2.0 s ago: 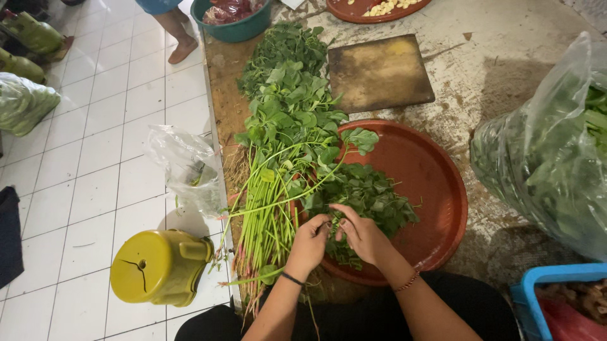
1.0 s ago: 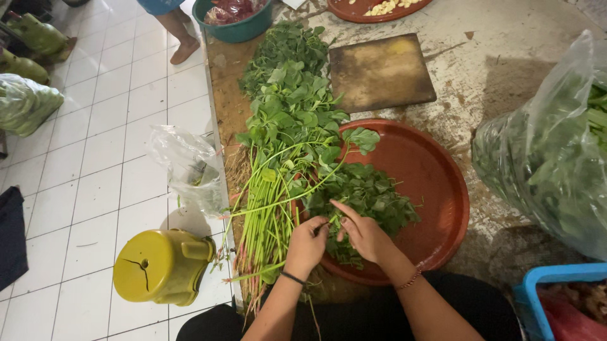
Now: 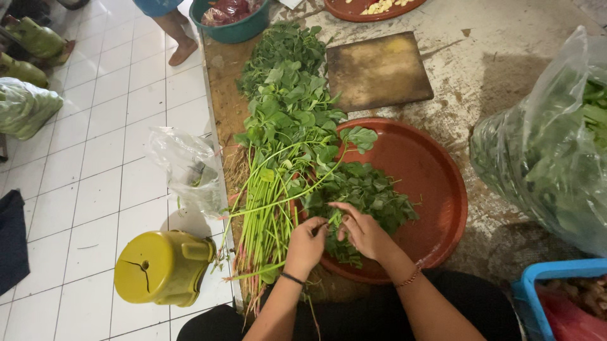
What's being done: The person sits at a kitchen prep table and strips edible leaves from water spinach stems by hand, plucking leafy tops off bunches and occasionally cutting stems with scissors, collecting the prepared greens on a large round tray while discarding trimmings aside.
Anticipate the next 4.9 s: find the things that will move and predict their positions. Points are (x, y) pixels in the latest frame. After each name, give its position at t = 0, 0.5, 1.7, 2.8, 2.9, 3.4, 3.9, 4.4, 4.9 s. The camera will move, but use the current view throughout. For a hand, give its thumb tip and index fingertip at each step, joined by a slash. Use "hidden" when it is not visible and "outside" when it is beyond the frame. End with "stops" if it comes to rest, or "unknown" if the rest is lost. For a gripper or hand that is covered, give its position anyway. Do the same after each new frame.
green spinach stem with pink root: (283, 264) (287, 263) (286, 260) (287, 260) (286, 257) stops
right hand: (344, 216)/(332, 206) (347, 214)/(338, 212) (345, 213)/(345, 221) (342, 217)/(338, 219) (344, 212)/(339, 214) (342, 218)/(337, 214) (346, 212)/(341, 212) (343, 216)/(340, 215) (339, 222)/(331, 212)

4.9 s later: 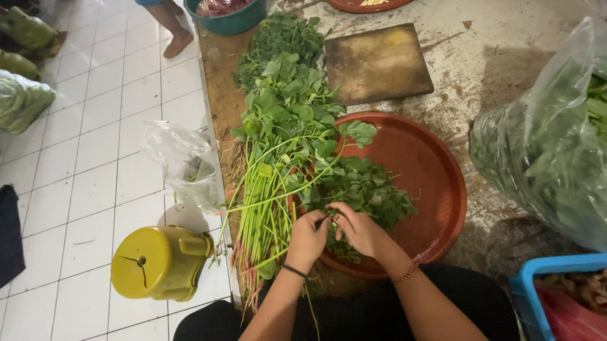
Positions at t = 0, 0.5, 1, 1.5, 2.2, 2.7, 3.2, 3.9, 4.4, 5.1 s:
green spinach stem with pink root: (286, 249) (290, 250) (328, 215) (330, 218) (332, 214) (333, 216) (337, 214) (334, 216) (332, 214) (335, 219)
right hand: (337, 217)/(330, 207) (341, 212)/(335, 216) (343, 217)/(334, 196) (345, 211)/(337, 206) (341, 216)/(336, 207) (339, 218)/(330, 203) (344, 212)/(336, 207) (339, 214)/(334, 206) (339, 212)/(334, 209) (342, 211)/(338, 201)

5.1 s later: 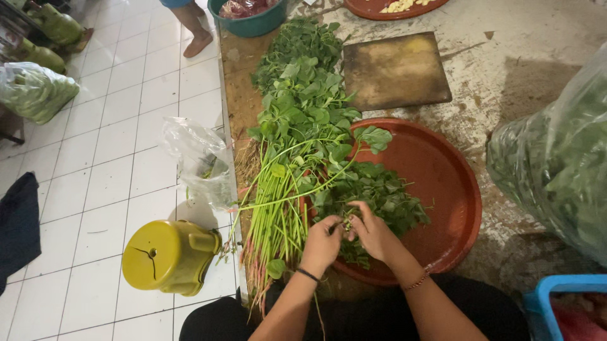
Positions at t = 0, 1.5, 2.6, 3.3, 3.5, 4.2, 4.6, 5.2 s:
small knife with blue and black handle: hidden hidden hidden (363, 245) (363, 249) (373, 237) (327, 251) (340, 253)
long curved leafy spinach stem: (320, 188) (320, 188) (320, 188) (298, 152) (301, 178) (315, 248) (303, 245) (317, 252)
left hand: (342, 226)/(345, 224) (337, 226)/(339, 225) (275, 208)/(273, 190) (255, 209)/(255, 200) (244, 240)/(245, 230) (247, 262)/(250, 248) (304, 237)/(316, 243) (314, 235)/(318, 242)
right hand: (353, 217)/(349, 207) (346, 223)/(343, 215) (354, 225)/(353, 205) (353, 217)/(337, 211) (361, 210)/(338, 211) (370, 195)/(360, 197) (314, 256)/(314, 258) (328, 258)/(336, 245)

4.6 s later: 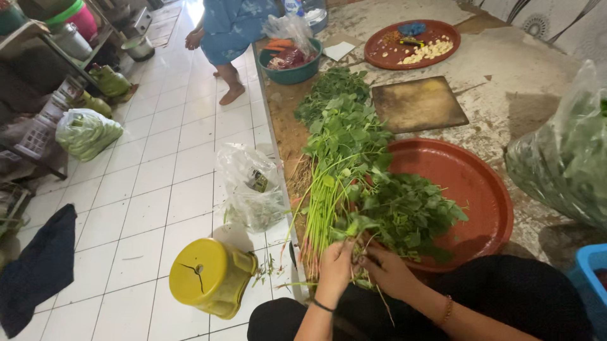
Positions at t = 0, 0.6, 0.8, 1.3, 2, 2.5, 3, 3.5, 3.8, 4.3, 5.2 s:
small knife with blue and black handle: (372, 255) (387, 253) (393, 249) (404, 239) (393, 260) (393, 237) (403, 229) (416, 255) (424, 271) (425, 273) (424, 267)
long curved leafy spinach stem: (353, 246) (367, 251) (374, 248) (384, 248) (372, 247) (379, 243) (385, 242) (384, 235) (387, 232) (326, 288) (340, 284)
left hand: (352, 240)/(362, 246) (362, 238)/(364, 246) (369, 243)/(372, 247) (385, 253)/(385, 246) (371, 232)/(373, 240) (380, 247)/(380, 246) (389, 246)/(391, 240) (383, 241)/(386, 248) (388, 236)/(386, 233) (388, 233)/(390, 229) (387, 230)/(386, 232)
right hand: (361, 259)/(359, 264) (376, 258)/(382, 247) (381, 251)/(386, 240) (393, 242)/(395, 233) (383, 263)/(376, 242) (386, 243)/(386, 231) (392, 232)/(398, 231) (395, 226)/(376, 216) (395, 229)/(381, 222) (397, 227)/(385, 221) (393, 225)/(392, 224)

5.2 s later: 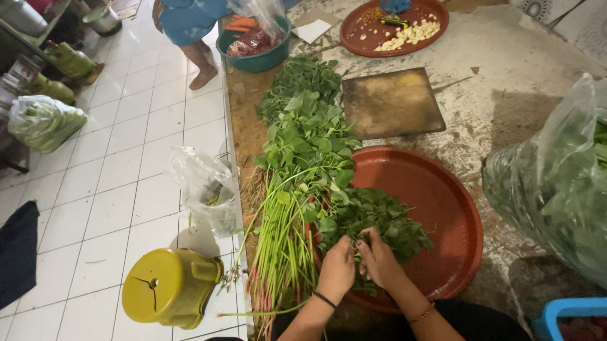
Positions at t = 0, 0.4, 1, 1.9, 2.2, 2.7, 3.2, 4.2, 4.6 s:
small knife with blue and black handle: (388, 290) (388, 287) (385, 274) (385, 277) (385, 278) (380, 255) (383, 265) (389, 284) hidden
long curved leafy spinach stem: (296, 308) (293, 307) (295, 303) (297, 302) (301, 300) (300, 297) (302, 294) stops
left hand: (351, 247)/(351, 248) (348, 249)/(344, 227) (349, 254)/(351, 256) (359, 246)/(362, 252) (357, 248)/(352, 241) (354, 254)/(354, 250) (353, 246)/(355, 245) (353, 246)/(348, 232) (350, 249)/(352, 246)
right hand: (358, 241)/(359, 238) (363, 238)/(361, 219) (360, 236)/(359, 238) (361, 236)/(360, 241) (356, 240)/(356, 238) (360, 235)/(360, 230) (360, 242)/(350, 227) (360, 240)/(356, 240) (367, 239)/(364, 223)

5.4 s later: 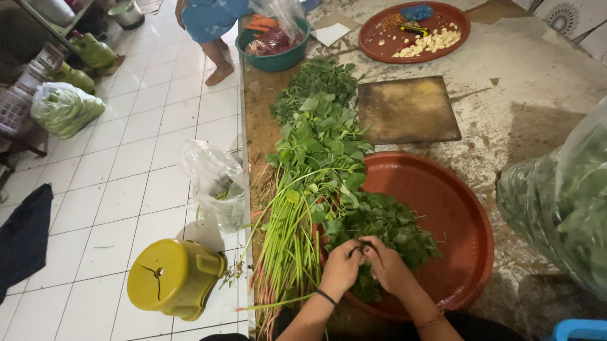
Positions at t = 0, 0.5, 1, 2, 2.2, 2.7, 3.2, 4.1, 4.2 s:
small knife with blue and black handle: hidden (398, 296) (395, 288) (391, 272) hidden hidden hidden hidden hidden
long curved leafy spinach stem: (307, 296) (312, 292) (310, 295) (310, 293) (309, 294) (308, 294) (312, 293) (316, 288) (317, 287)
right hand: (366, 247)/(360, 239) (370, 244)/(362, 241) (369, 245)/(369, 243) (371, 241)/(369, 243) (373, 247)/(364, 230) (369, 249)/(363, 240) (375, 245)/(369, 240) (372, 246)/(368, 249) (373, 242)/(372, 245)

